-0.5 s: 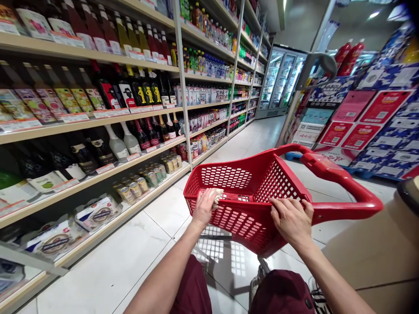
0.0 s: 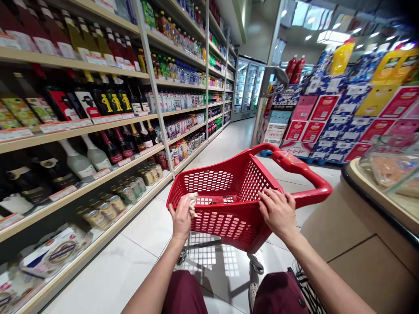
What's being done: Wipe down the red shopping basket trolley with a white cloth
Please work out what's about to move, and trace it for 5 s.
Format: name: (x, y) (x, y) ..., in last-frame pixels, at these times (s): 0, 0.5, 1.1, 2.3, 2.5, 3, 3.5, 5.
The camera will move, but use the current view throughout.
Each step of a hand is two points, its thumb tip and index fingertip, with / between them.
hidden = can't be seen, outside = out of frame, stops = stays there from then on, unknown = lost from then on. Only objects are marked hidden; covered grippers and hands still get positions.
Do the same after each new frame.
white cloth: (192, 204) (228, 199) (277, 196) (181, 202) (217, 204) (203, 200) (238, 198) (221, 199)
left hand: (194, 207)/(198, 197) (225, 203)/(229, 195) (267, 204)/(271, 194) (183, 209)/(188, 199) (202, 210)/(209, 201) (200, 207)/(205, 196) (235, 202)/(240, 193) (223, 203)/(229, 194)
right hand: (262, 201)/(260, 193) (284, 197)/(281, 188) (302, 200)/(295, 187) (259, 205)/(254, 196) (259, 205)/(253, 196) (273, 200)/(269, 191) (286, 198)/(283, 186) (274, 196)/(270, 190)

